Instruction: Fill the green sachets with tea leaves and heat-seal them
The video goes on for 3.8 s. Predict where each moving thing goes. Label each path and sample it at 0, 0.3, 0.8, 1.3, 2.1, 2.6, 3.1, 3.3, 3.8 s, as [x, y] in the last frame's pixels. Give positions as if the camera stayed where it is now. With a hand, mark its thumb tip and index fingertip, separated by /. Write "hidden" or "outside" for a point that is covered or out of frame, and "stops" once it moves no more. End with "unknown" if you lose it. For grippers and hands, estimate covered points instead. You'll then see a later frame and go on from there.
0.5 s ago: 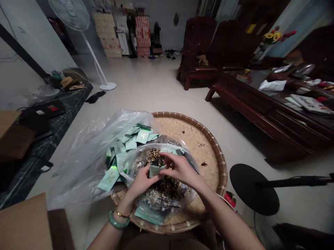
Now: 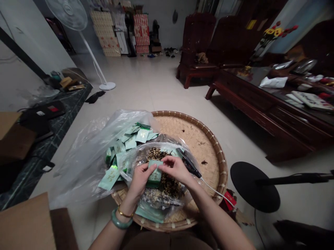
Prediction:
green tea sachet: [154, 174] [155, 177] [158, 178] [159, 178] [157, 174] [160, 180] [160, 175] stops
black handheld heat sealer: [190, 165] [190, 165] [190, 165] [190, 165] [183, 162] [171, 167] [176, 157] [170, 165] [169, 163]
left hand: [157, 165]/[158, 168] [157, 165]/[156, 173] [167, 179]/[165, 174] [169, 179]/[165, 174] [164, 172]/[164, 169] [169, 180]/[167, 179] [169, 177]/[165, 175] stops
right hand: [158, 166]/[160, 165] [159, 163]/[161, 164] [154, 166]/[158, 167] [156, 161]/[161, 166] [182, 170]/[179, 156] [171, 173]/[165, 165] [175, 166]/[171, 155] [170, 172]/[166, 163] [169, 170]/[166, 162]

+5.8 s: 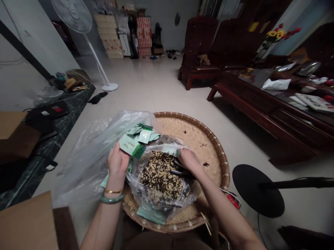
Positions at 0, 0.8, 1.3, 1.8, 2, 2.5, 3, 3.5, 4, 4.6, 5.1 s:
green tea sachet: hidden [166, 170] [165, 174] [166, 170] [167, 170] [168, 177] [159, 174] [145, 168] [147, 168] [150, 168] [154, 169]
left hand: [121, 141]/[124, 140] [165, 170]/[168, 167] [165, 171]/[166, 169] [156, 173]/[162, 166] [156, 173]/[160, 170] [162, 183]/[167, 170] [160, 178]/[159, 166] [151, 173]/[145, 161] [152, 172]/[148, 160] [153, 172]/[150, 160] [157, 174]/[155, 161]
right hand: [179, 155]/[179, 154] [173, 164]/[170, 153] [175, 166]/[170, 164] [166, 176]/[163, 177] [171, 171]/[169, 179] [170, 176]/[163, 179] [179, 174]/[175, 181] [160, 183]/[163, 161] [153, 178]/[153, 168] [169, 155]/[167, 157] [175, 152]/[174, 155]

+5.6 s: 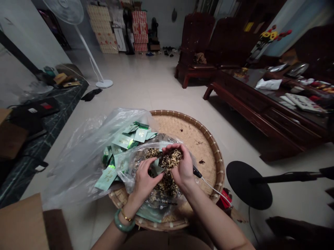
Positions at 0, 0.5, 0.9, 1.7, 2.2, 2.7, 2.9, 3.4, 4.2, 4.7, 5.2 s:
handful of dried tea leaves: [172, 159] [164, 162] hidden hidden hidden hidden hidden hidden hidden hidden hidden
left hand: [160, 171]/[157, 159] [159, 172]/[155, 159] [160, 171]/[156, 159] [157, 172]/[156, 159] [159, 173]/[156, 156] [160, 172]/[157, 155] [159, 173]/[157, 155] [158, 174]/[156, 152] [161, 171]/[165, 169] [163, 173]/[166, 169] [162, 172]/[161, 166]
right hand: [181, 144]/[175, 147] [181, 146]/[167, 148] [181, 148]/[173, 148] [157, 173]/[153, 162] [163, 166]/[159, 161] [170, 159]/[168, 159] [162, 168]/[158, 165] [163, 172]/[159, 168] [168, 164]/[164, 164] [167, 168]/[164, 169] [172, 165]/[170, 163]

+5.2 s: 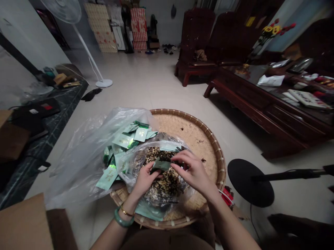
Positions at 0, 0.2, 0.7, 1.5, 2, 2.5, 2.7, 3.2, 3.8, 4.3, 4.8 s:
black handheld heat sealer: [192, 164] [192, 164] [192, 164] [192, 164] [192, 164] [192, 164] [192, 164] [192, 164] [184, 160] [182, 164] [172, 167]
green tea sachet: [161, 166] [159, 166] [165, 165] [160, 171] [159, 172] [163, 173] [164, 178] [164, 182] [160, 175] [160, 176] [163, 181]
left hand: [163, 171]/[162, 166] [161, 171]/[162, 164] [161, 176]/[165, 170] [167, 178]/[167, 171] [165, 178]/[168, 172] [170, 179]/[167, 175] [171, 179]/[169, 176] [166, 172]/[166, 172] [168, 173]/[168, 168] [169, 175]/[168, 171] [171, 181]/[169, 180]
right hand: [173, 164]/[171, 162] [163, 166]/[164, 163] [168, 161]/[171, 171] [166, 179]/[162, 175] [164, 179]/[160, 176] [166, 174]/[163, 161] [167, 168]/[168, 171] [165, 169]/[168, 171] [181, 162]/[182, 151] [181, 171]/[177, 157] [172, 173]/[166, 165]

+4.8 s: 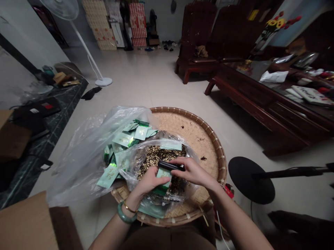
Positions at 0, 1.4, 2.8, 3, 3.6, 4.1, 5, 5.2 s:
black handheld heat sealer: [172, 166] [174, 163] [181, 159] [195, 168] stops
green tea sachet: [163, 180] [162, 177] [158, 174] [128, 138] [132, 139] stops
green tea sachet: hidden hidden hidden hidden hidden [157, 155] [161, 168] [162, 167]
left hand: [172, 180]/[169, 178] [171, 180]/[168, 176] [153, 156]/[155, 160] [119, 145]/[125, 146] [159, 158]/[161, 150] [150, 158]/[154, 156] [160, 164]/[159, 158] [161, 163]/[160, 156]
right hand: [172, 171]/[166, 164] [172, 169]/[169, 161] [177, 152]/[171, 154] [175, 146]/[174, 146] [170, 143]/[169, 139] [166, 156]/[161, 155] [171, 160]/[166, 151] [171, 160]/[166, 155]

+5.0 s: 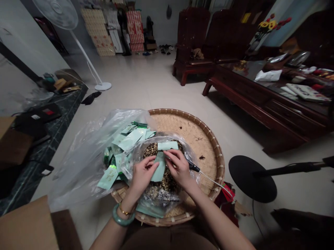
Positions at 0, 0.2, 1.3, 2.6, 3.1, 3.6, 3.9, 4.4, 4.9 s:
green tea sachet: [159, 167] [159, 167] [162, 162] [166, 168] [164, 165] [163, 169] [164, 172] [166, 169] [159, 165]
left hand: [158, 163]/[157, 157] [159, 162]/[157, 156] [161, 166]/[160, 157] [163, 170]/[164, 162] [160, 167]/[160, 164] [159, 163]/[163, 162] [155, 161]/[163, 164] [162, 179]/[165, 162] [154, 171]/[154, 159]
right hand: [168, 159]/[163, 151] [168, 159]/[163, 155] [170, 161]/[170, 150] [173, 156]/[173, 154] [174, 162]/[173, 164] [168, 171]/[167, 169] [170, 169]/[163, 177] [169, 167]/[162, 177] [168, 156]/[166, 153]

